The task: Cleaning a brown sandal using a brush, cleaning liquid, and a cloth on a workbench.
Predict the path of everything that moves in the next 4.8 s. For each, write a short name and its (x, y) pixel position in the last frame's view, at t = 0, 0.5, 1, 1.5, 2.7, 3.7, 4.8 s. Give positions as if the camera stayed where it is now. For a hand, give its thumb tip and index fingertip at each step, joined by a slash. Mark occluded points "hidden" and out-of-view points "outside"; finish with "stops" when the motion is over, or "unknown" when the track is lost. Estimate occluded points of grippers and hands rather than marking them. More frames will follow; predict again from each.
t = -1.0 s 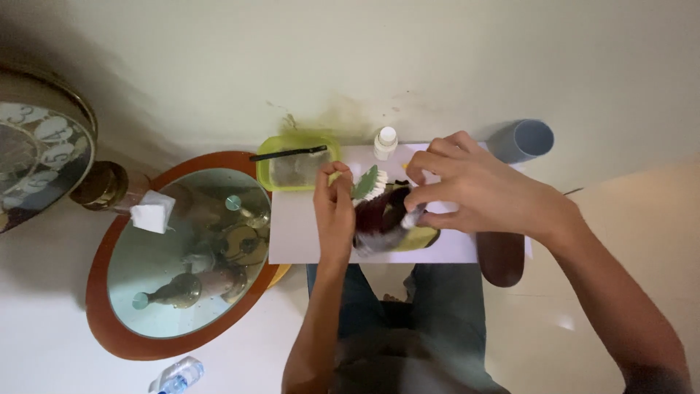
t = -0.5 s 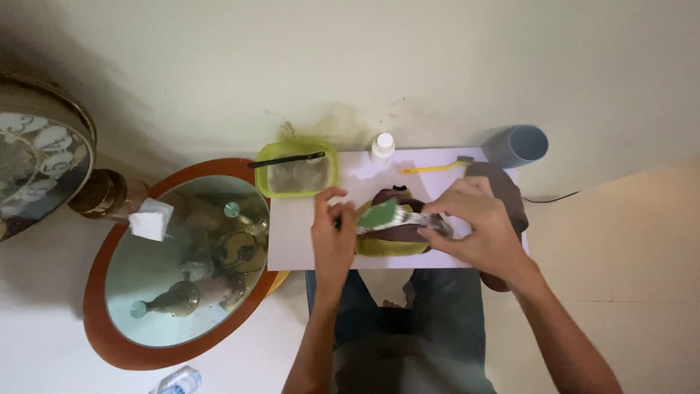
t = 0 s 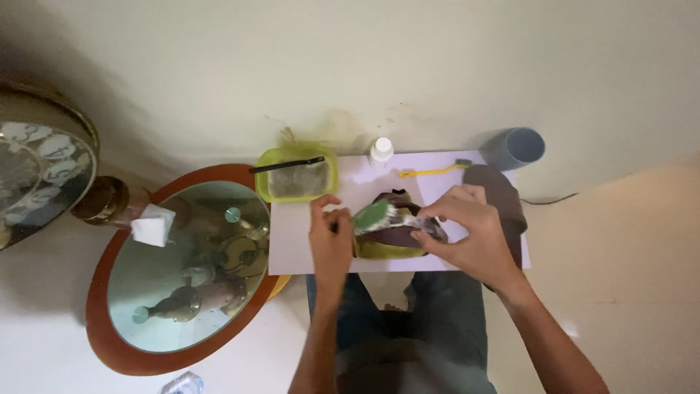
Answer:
green scrub brush with white bristles: (369, 216) (397, 220) (372, 216) (365, 220) (282, 187) stops
brown sandal with pale sole edge: (402, 228) (408, 232) (406, 229) (407, 228) (409, 227) (408, 225) (430, 223)
yellow-green cloth: (386, 244) (386, 244) (386, 244) (386, 244) (386, 244) (386, 244) (386, 224)
left hand: (343, 215)/(341, 207) (365, 206)/(363, 202) (347, 216)/(347, 205) (344, 233)/(345, 222) (279, 206)/(264, 190) (280, 206)/(269, 191) (353, 223)/(357, 228)
right hand: (416, 231)/(420, 219) (413, 235)/(421, 231) (420, 234)/(423, 221) (426, 232)/(431, 217) (435, 233)/(438, 223) (434, 230)/(436, 219) (456, 223)/(462, 212)

